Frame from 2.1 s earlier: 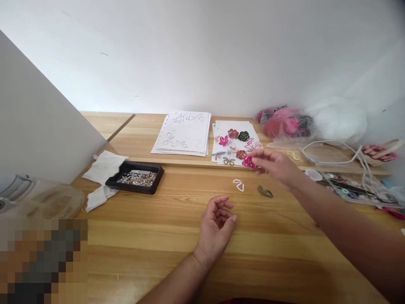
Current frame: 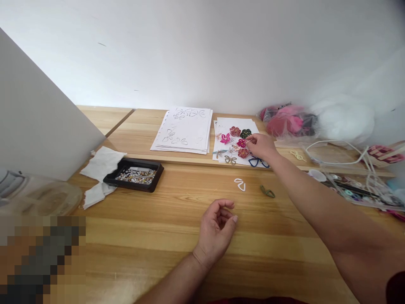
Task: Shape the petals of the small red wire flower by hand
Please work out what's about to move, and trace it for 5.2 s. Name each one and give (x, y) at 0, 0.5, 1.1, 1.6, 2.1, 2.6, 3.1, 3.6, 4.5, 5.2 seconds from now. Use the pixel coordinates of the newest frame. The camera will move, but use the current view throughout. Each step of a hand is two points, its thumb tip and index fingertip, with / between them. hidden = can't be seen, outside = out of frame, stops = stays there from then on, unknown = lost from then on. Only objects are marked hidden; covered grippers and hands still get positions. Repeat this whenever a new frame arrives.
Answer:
small red wire flower with gold edges: (243, 153) (244, 152) (252, 183) (248, 213) (248, 220) (248, 222) (248, 223) (248, 223) (248, 223) (246, 220)
pale pink wire butterfly: (234, 149) (234, 148) (240, 179) (230, 214) (222, 211) (226, 219) (247, 152) (232, 142) (221, 146) (221, 146)
left hand: (238, 216)/(233, 205) (237, 216)/(232, 205) (236, 216)/(229, 201) (243, 223)/(236, 205) (233, 217)/(226, 196) (237, 224)/(229, 193) (239, 222)/(228, 193) (238, 221)/(231, 199) (238, 221)/(233, 200) (233, 224)/(236, 203)
right hand: (248, 142)/(246, 140) (243, 150)/(242, 149) (251, 179)/(251, 175) (249, 207)/(246, 202) (248, 217)/(244, 210) (231, 222)/(227, 221) (252, 151)/(247, 151) (237, 139)/(232, 139) (232, 137)/(228, 136) (248, 226)/(241, 209)

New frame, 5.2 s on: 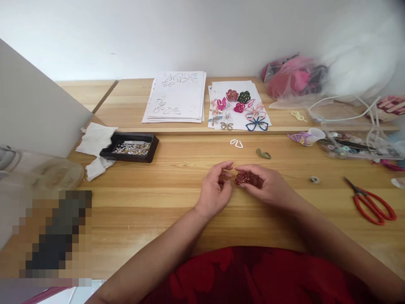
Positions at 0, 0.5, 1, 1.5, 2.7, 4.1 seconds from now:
small red wire flower with gold edges: (242, 179) (240, 176) (241, 175) (240, 174) (270, 201) (290, 273)
left hand: (229, 183)/(232, 164) (240, 184)/(236, 166) (240, 182)/(236, 169) (242, 182)/(234, 165) (275, 218)/(260, 190) unknown
right hand: (243, 183)/(236, 170) (245, 178)/(239, 168) (247, 177)/(241, 166) (247, 176)/(242, 166) (290, 215)/(279, 193) (315, 281)/(285, 246)

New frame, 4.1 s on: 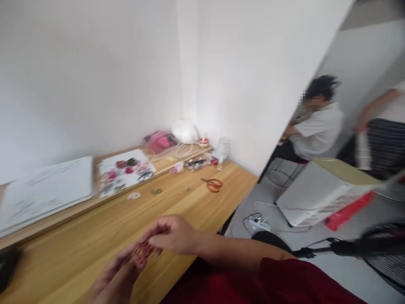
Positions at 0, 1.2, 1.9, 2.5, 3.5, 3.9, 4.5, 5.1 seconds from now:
small red wire flower with gold edges: (142, 252) (125, 278) (123, 276) (129, 275) (140, 276) (133, 278) (142, 264) (131, 268)
right hand: (148, 243)/(144, 240) (123, 267)/(126, 264) (123, 264)/(127, 266) (129, 265)/(133, 267) (130, 269)/(142, 268) (128, 267)/(139, 267) (137, 254)/(146, 257) (128, 259)/(137, 260)

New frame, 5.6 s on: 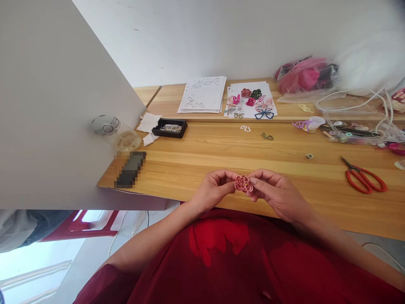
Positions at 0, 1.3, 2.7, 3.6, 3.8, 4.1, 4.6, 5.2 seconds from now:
small red wire flower with gold edges: (244, 184) (241, 192) (244, 181) (246, 188) (246, 187) (246, 187) (244, 187) (242, 189)
left hand: (244, 184)/(241, 182) (239, 190)/(236, 186) (244, 176)/(237, 177) (241, 181)/(235, 181) (243, 178)/(238, 179) (242, 177)/(236, 178) (243, 179)/(243, 178) (241, 180)/(237, 183)
right hand: (249, 179)/(247, 183) (242, 182)/(247, 190) (250, 177)/(246, 176) (247, 185)/(248, 185) (248, 184)/(247, 184) (248, 183)/(247, 183) (246, 184)/(245, 183) (244, 184)/(243, 184)

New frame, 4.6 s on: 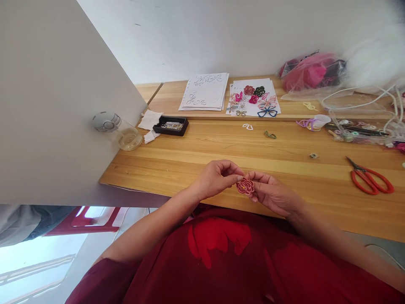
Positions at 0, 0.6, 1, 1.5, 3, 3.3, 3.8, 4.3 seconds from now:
left hand: (245, 178)/(244, 177) (243, 179)/(238, 182) (240, 174)/(239, 177) (244, 182)/(240, 177) (243, 185)/(239, 176) (240, 184)/(237, 176) (239, 181)/(234, 171) (242, 183)/(239, 175)

